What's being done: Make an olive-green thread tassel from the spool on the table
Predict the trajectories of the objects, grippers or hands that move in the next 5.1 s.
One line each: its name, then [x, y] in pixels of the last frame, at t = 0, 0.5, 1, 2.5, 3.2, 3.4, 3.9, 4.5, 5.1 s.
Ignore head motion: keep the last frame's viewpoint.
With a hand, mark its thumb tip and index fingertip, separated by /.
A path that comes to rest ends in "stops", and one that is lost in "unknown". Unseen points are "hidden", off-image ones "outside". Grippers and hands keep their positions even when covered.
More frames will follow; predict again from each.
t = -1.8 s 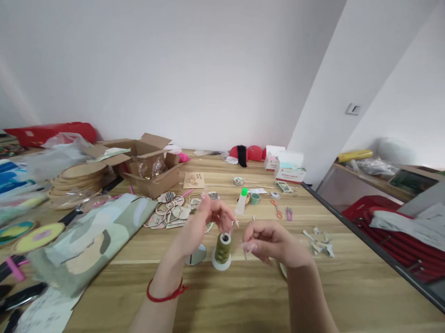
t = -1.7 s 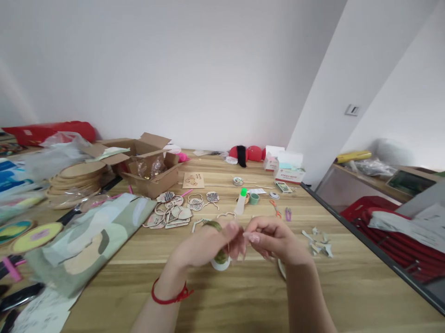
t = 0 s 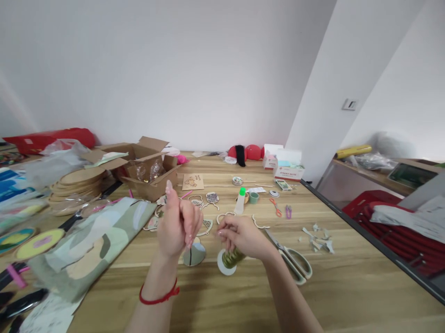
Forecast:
olive-green thread spool with white base: [232, 258] [253, 270] [253, 268] [260, 232] [234, 244] [231, 242] [229, 237] stops
looped bundle of olive-green thread: hidden [178, 214] [185, 214] [188, 229] [176, 214] [185, 216] [189, 215] [227, 237] [214, 233]
left hand: [171, 188]/[187, 235] [196, 190]/[203, 231] [214, 196]/[218, 229] [223, 243]/[227, 261] [209, 201]/[222, 210] [217, 203]/[228, 214] [223, 205]/[228, 232] [267, 259]/[261, 285] [197, 192]/[226, 225]
right hand: [220, 233]/[220, 237] [222, 221]/[223, 225] [258, 285]/[255, 261] [265, 229]/[258, 228] [236, 251]/[233, 231] [229, 244]/[227, 226] [235, 204]/[228, 213] [274, 191]/[242, 214] [230, 206]/[218, 222]

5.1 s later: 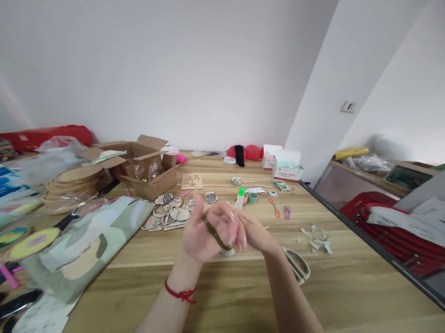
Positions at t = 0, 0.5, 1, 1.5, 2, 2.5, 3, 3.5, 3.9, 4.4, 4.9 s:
looped bundle of olive-green thread: [214, 234] [191, 215] [197, 211] [206, 216] [197, 215] [213, 217] [236, 247] [206, 245] [175, 216] [138, 213] [164, 210]
left hand: [197, 193]/[226, 226] [173, 184]/[197, 190] [218, 195]/[229, 217] [231, 204]/[239, 216] [182, 188]/[198, 192] [238, 209]/[236, 235] [271, 271]/[239, 292] [194, 207]/[222, 219] [150, 190]/[146, 173] [118, 193]/[111, 177] [194, 198]/[202, 211]
right hand: [230, 207]/[218, 223] [228, 211]/[218, 225] [257, 196]/[239, 209] [269, 188]/[252, 195] [278, 187]/[261, 193] [281, 187]/[264, 193] [280, 186]/[260, 192] [268, 187]/[243, 185] [263, 189]/[233, 192] [256, 192]/[228, 198] [259, 191]/[238, 201]

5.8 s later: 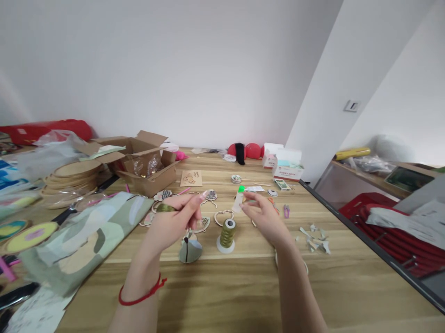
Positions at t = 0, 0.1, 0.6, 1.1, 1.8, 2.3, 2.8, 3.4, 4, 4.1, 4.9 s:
looped bundle of olive-green thread: [165, 209] [174, 211] [181, 213] [181, 212] [187, 211] [187, 211] [186, 212] [186, 211] [165, 209] [167, 208] [196, 236]
left hand: [202, 196]/[198, 221] [211, 200]/[207, 223] [219, 204]/[218, 226] [220, 202]/[211, 227] [223, 205]/[212, 229] [224, 205]/[214, 230] [222, 205]/[212, 232] [222, 201]/[217, 226] [140, 180]/[158, 168] [147, 178]/[172, 173] unknown
right hand: [243, 204]/[242, 195] [237, 215]/[241, 191] [215, 228]/[212, 220] [226, 217]/[221, 213] [234, 216]/[224, 207] [232, 215]/[222, 209] [239, 206]/[224, 210] [253, 202]/[240, 211] [232, 231]/[227, 237] [233, 234]/[230, 242] [249, 228]/[249, 237]

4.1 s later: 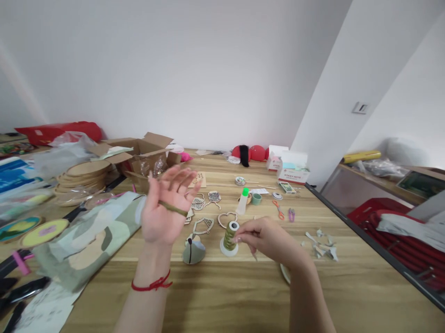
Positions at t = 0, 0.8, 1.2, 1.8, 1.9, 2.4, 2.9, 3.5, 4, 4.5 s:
looped bundle of olive-green thread: [173, 208] [201, 237] [220, 256] [210, 218] [211, 218] [215, 220] [212, 226] [208, 213] [214, 220] [219, 221]
right hand: [238, 236]/[234, 244] [254, 230]/[254, 239] [236, 218]/[231, 213] [212, 235]/[214, 218] [210, 235]/[214, 221] [211, 233]/[213, 233] [207, 241]/[211, 241] [216, 244]/[209, 247] [221, 230]/[218, 238] [235, 233]/[225, 240]

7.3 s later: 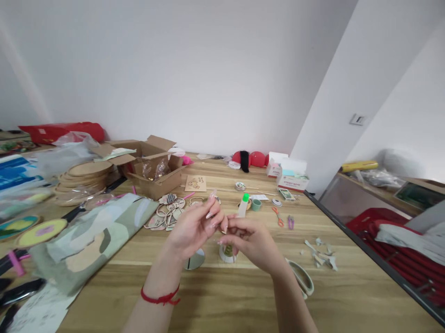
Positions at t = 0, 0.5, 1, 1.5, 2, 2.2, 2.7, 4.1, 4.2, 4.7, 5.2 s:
looped bundle of olive-green thread: [222, 229] [216, 216] [216, 216] [215, 218] [218, 216] [220, 215] [223, 212] [204, 218] [200, 219] [206, 214] [212, 216]
left hand: [216, 196]/[211, 220] [225, 214]/[215, 242] [226, 216]/[222, 246] [224, 216]/[217, 247] [211, 209]/[205, 241] [213, 206]/[207, 237] [210, 202]/[206, 229] [193, 186]/[195, 208] [194, 188]/[192, 207] [206, 189]/[206, 208] [213, 193]/[215, 211]
right hand: [217, 240]/[218, 238] [234, 229]/[229, 247] [234, 227]/[224, 225] [230, 232]/[225, 244] [229, 235]/[220, 237] [230, 231]/[222, 235] [236, 227]/[226, 228] [220, 235]/[232, 202] [210, 241]/[224, 199] [230, 227]/[225, 231] [248, 222]/[242, 231]

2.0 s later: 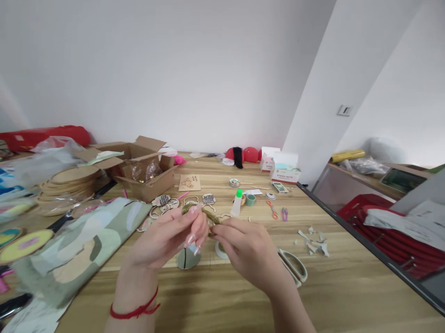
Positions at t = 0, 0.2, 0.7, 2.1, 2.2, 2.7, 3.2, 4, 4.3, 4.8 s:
looped bundle of olive-green thread: [207, 215] [210, 213] [213, 210] [193, 217] [189, 219] [195, 213] [202, 215] [227, 219] [229, 221] [230, 222]
left hand: [199, 208]/[193, 241] [201, 205]/[195, 237] [198, 201]/[194, 229] [181, 186]/[182, 208] [182, 188]/[179, 208] [194, 189]/[194, 207] [202, 192]/[205, 209] [226, 212]/[218, 235] [229, 213]/[220, 236] [231, 215]/[217, 239]
right hand: [220, 233]/[211, 236] [221, 228]/[214, 233] [226, 224]/[218, 226] [211, 233]/[222, 199] [202, 240]/[214, 197] [221, 224]/[217, 228] [238, 218]/[233, 227] [234, 236]/[221, 211] [234, 230]/[223, 214] [236, 227]/[229, 217]

